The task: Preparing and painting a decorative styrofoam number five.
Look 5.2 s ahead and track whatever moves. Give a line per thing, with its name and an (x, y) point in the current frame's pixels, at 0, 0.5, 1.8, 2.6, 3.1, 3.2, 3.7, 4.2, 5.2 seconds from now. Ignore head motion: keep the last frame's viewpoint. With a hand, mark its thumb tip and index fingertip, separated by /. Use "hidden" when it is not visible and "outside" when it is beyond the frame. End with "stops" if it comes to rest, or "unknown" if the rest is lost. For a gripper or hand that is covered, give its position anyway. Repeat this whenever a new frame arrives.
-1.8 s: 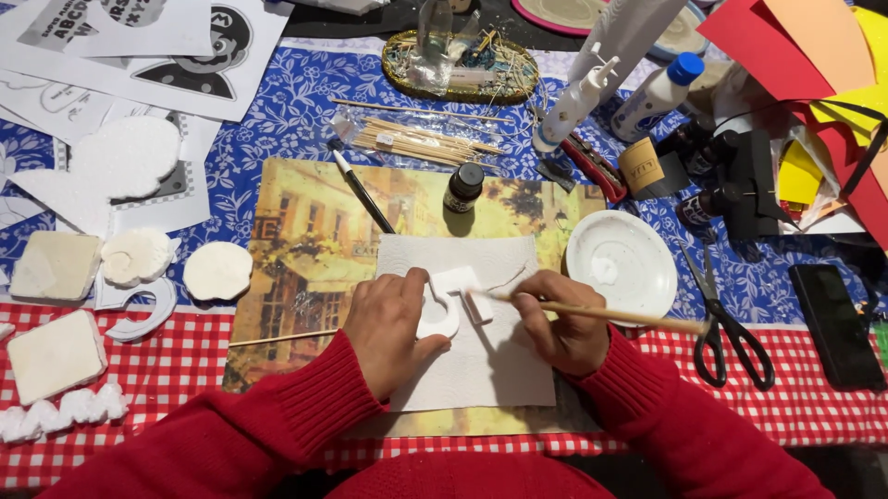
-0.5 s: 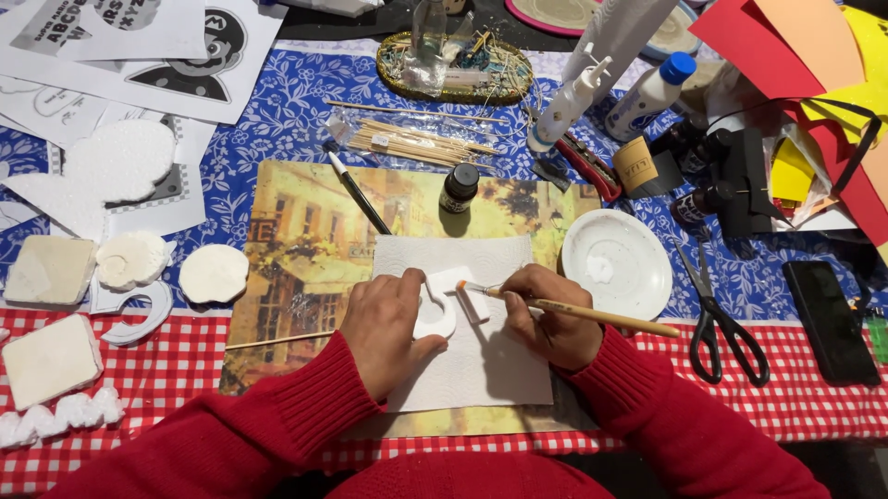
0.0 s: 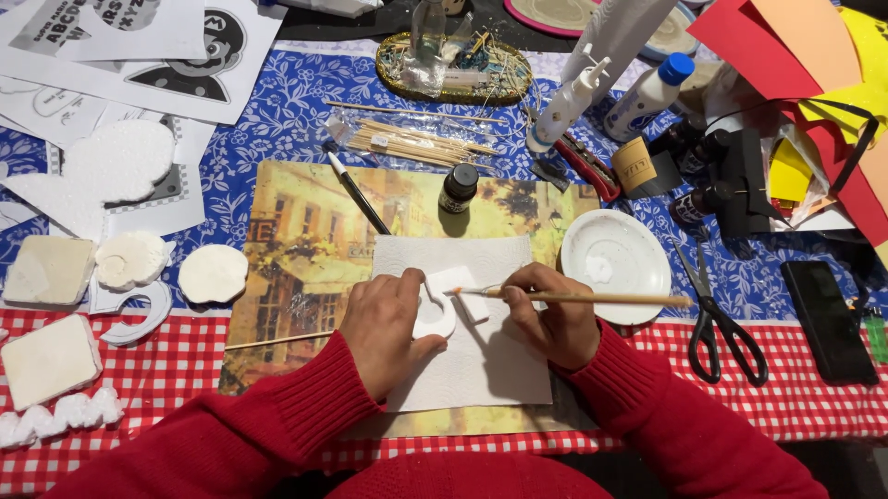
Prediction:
wooden-handled paintbrush: (566, 297) (558, 279) (575, 292) (575, 278) (572, 286) (569, 287) (578, 288) (578, 248) (573, 305)
right hand: (507, 289)/(509, 289) (508, 280)/(504, 282) (522, 286)/(520, 297) (520, 286)/(517, 296) (524, 270)/(516, 279) (514, 279)/(515, 282) (523, 287)/(526, 300) (532, 245)/(521, 254) (516, 296)/(515, 304)

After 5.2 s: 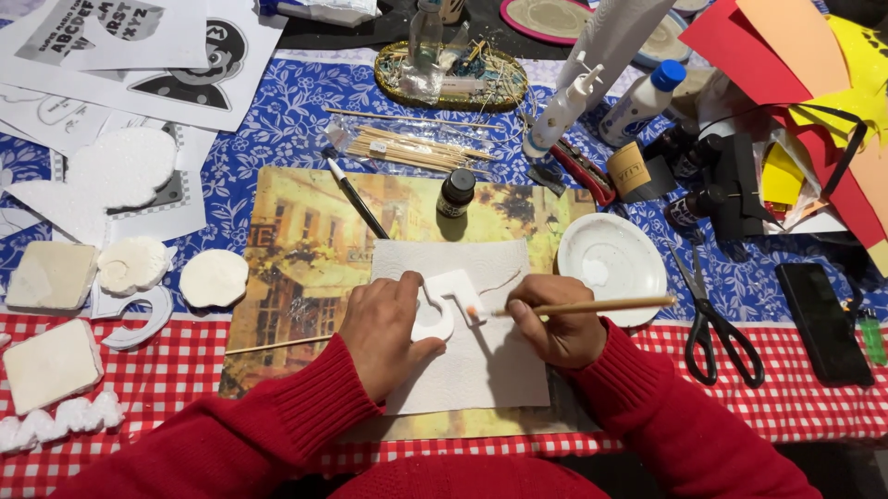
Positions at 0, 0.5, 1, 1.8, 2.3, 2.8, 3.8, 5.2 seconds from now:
wooden-handled paintbrush: (570, 308) (565, 307) (575, 298) (578, 303) (554, 319) (555, 329) (529, 318) (570, 286)
right hand: (513, 300)/(513, 308) (513, 295)/(510, 301) (517, 296)/(523, 309) (521, 294)/(518, 302) (495, 322)/(492, 325) (491, 329)/(490, 329) (482, 305)/(478, 295) (515, 273)/(512, 275)

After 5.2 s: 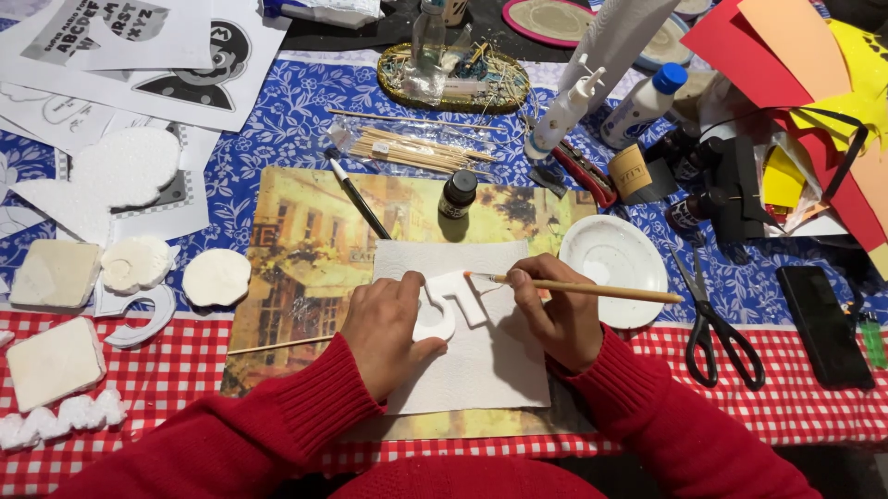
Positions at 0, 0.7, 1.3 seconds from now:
wooden-handled paintbrush: (572, 287) (750, 273) (687, 283)
right hand: (516, 273)/(513, 275) (695, 250)/(683, 259) (690, 270)/(670, 289)

